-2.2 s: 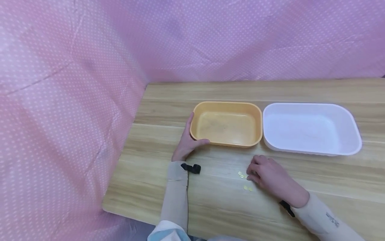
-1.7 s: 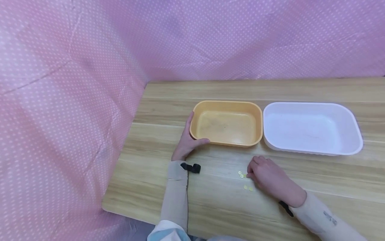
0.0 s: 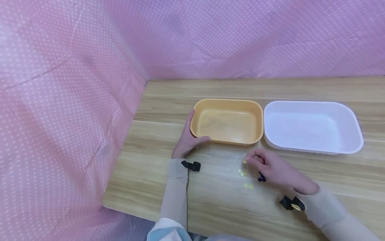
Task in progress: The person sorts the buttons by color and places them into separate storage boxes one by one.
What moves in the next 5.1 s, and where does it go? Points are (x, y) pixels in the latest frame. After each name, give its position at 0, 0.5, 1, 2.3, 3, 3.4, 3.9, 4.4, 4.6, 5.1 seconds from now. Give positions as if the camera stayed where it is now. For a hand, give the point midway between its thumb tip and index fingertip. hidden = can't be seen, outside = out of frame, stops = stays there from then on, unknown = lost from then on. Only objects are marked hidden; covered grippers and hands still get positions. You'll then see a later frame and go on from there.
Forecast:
small yellow button: (245, 161) (245, 147) (241, 133) (225, 122) (226, 124) (227, 123) stops
right hand: (247, 163) (247, 147) (241, 133) (229, 123) (232, 126) (233, 124) (233, 123) (233, 124) (233, 120) (247, 112)

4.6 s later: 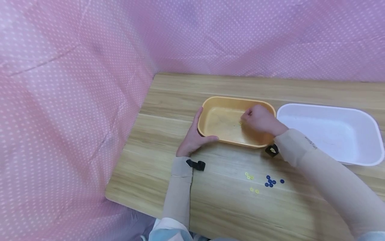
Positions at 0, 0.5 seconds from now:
right hand: (245, 120) (264, 113)

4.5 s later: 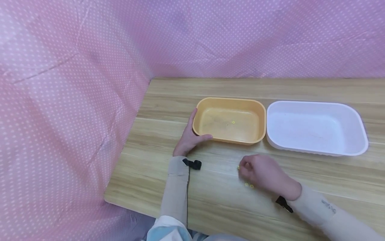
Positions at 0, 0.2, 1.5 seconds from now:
small yellow button: hidden (238, 163) (242, 120)
right hand: (241, 171) (241, 165) (245, 121)

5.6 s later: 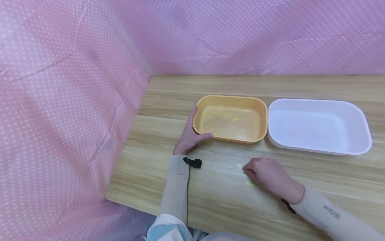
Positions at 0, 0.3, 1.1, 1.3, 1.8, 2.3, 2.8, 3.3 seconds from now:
small yellow button: hidden hidden (245, 173) (245, 173) (244, 162) (249, 130) (249, 124) (240, 117)

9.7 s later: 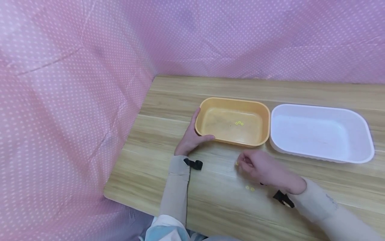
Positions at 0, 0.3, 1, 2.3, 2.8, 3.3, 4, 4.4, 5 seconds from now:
small yellow button: (236, 163) (244, 137) (253, 121) (242, 125) stops
right hand: (239, 165) (246, 141) (258, 127) (250, 124) stops

